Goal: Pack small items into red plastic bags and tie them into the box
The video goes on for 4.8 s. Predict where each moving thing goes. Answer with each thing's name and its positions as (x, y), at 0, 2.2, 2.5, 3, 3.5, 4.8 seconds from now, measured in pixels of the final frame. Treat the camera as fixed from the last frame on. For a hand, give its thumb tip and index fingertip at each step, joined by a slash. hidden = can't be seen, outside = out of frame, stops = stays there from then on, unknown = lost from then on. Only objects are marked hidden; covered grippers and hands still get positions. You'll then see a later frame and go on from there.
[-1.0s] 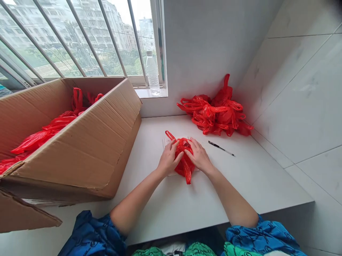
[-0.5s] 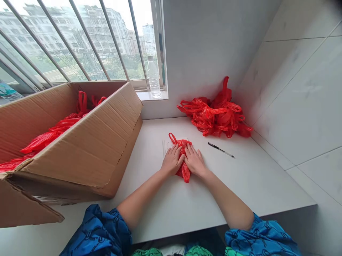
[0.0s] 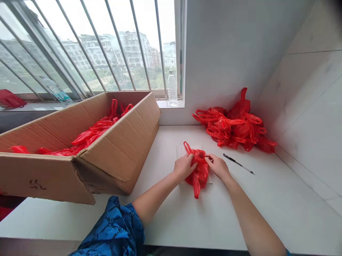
red plastic bag: hidden (218, 126) (217, 124) (185, 150) (189, 160) (184, 160)
left hand: (198, 164)/(196, 159) (157, 199)/(166, 198) (161, 205)/(168, 206) (160, 191)/(165, 188) (188, 161)/(191, 154) (188, 166)/(188, 152)
right hand: (207, 158)/(205, 158) (217, 131)/(217, 128) (219, 124)/(221, 120) (201, 144)/(199, 144) (194, 158)/(195, 154) (188, 159)/(190, 149)

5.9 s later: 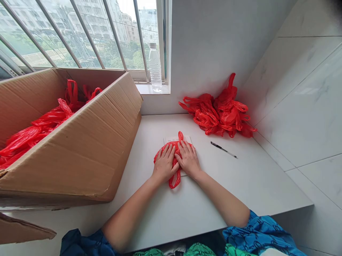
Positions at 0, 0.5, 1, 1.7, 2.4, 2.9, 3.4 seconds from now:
red plastic bag: (174, 157) (174, 157) (174, 157) (174, 157) (174, 157) (179, 158) (131, 248)
left hand: (177, 161)/(176, 147) (177, 161)/(175, 148) (177, 161)/(175, 148) (176, 162)/(175, 148) (177, 162)/(176, 149) (179, 159)/(175, 155) (118, 213)/(116, 207)

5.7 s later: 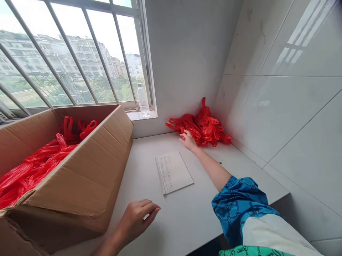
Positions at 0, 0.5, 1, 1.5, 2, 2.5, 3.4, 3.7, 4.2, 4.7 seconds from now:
red plastic bag: (189, 130) (179, 130) (173, 173) (176, 170) (172, 173) (176, 178) (172, 172) (176, 177) (178, 182) (174, 178)
left hand: (157, 209)/(159, 213) (158, 206)/(161, 208) (145, 178)/(148, 177) (173, 174)/(174, 168) (160, 168)/(163, 170) (179, 186)/(178, 177) (147, 173)/(151, 170) (153, 185)/(159, 194) (180, 191)/(180, 180) (170, 191)/(164, 186)
right hand: (180, 141)/(179, 137) (187, 122)/(184, 123) (185, 154)/(185, 158) (177, 171)/(177, 169) (184, 164)/(182, 162) (177, 182)/(178, 177) (200, 151)/(200, 151) (194, 172)/(190, 170) (185, 168)/(180, 168) (189, 173)/(187, 166)

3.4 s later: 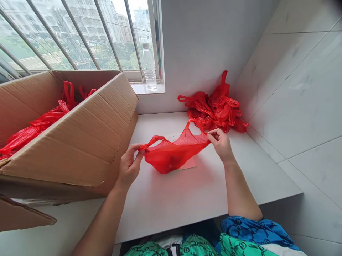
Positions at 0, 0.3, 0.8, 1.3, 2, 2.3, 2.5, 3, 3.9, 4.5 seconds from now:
red plastic bag: (172, 154) (175, 161) (177, 164) (174, 158) (178, 157) (180, 159) (170, 155) (170, 155) (170, 155) (175, 154)
red and gold packet: hidden hidden hidden hidden hidden (180, 142) (171, 145) (177, 152) (180, 152) hidden
left hand: (144, 151)/(149, 149) (150, 165)/(156, 175) (178, 175)/(179, 163) (168, 169)/(163, 164) (186, 153)/(182, 153) (177, 148)/(173, 143) (175, 148)/(172, 138) (177, 154)/(177, 154) (176, 152)/(176, 157) (171, 162)/(171, 155)
right hand: (207, 135)/(207, 135) (197, 159)/(192, 156) (187, 151)/(182, 151) (190, 155)/(189, 149) (195, 148)/(187, 144) (192, 144)/(190, 141) (191, 140)/(190, 140) (181, 149)/(184, 155) (180, 155)/(184, 157) (189, 147)/(188, 145)

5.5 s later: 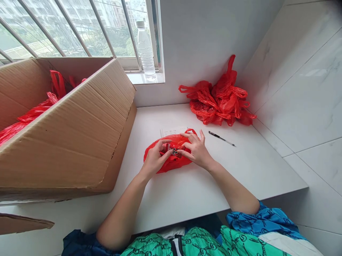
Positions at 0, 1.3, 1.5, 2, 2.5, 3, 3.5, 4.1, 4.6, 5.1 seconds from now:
left hand: (172, 149)/(172, 143) (174, 153)/(177, 150) (174, 153)/(174, 153) (172, 152)/(170, 154) (171, 152)/(173, 147) (170, 152)/(169, 145) (173, 149)/(174, 146) (174, 152)/(176, 148) (170, 149)/(169, 141) (168, 146)/(167, 141)
right hand: (179, 150)/(183, 151) (181, 150)/(182, 152) (180, 150)/(179, 151) (182, 148)/(183, 148) (181, 151)/(182, 150) (182, 149)/(183, 150) (180, 148)/(177, 149) (181, 147)/(178, 142) (181, 147)/(180, 146) (180, 149)/(181, 151)

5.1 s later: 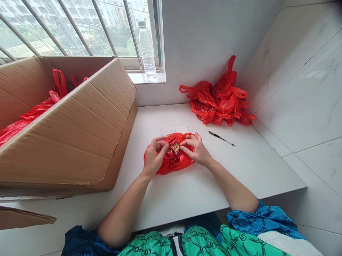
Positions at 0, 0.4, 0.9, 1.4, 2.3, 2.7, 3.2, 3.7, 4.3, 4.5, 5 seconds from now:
red plastic bag: (171, 154) (171, 154) (171, 154) (175, 153) (175, 147) (173, 155) (168, 159) (169, 157) (168, 157) (168, 159) (168, 154)
left hand: (169, 145)/(168, 140) (169, 145)/(168, 140) (171, 148)/(172, 142) (167, 160)/(162, 156) (154, 114)/(151, 95) (175, 133)/(178, 119) (170, 143)/(171, 126) (170, 143)/(166, 137) (164, 137)/(169, 132) (168, 140)/(172, 138) (143, 142)/(141, 135)
right hand: (180, 148)/(181, 150) (180, 149)/(182, 153) (180, 147)/(180, 147) (194, 134)/(196, 126) (209, 99)/(202, 96) (172, 125)/(161, 122) (169, 130)/(164, 134) (174, 130)/(169, 131) (172, 141)/(167, 141) (171, 141)/(169, 143) (205, 158)/(202, 157)

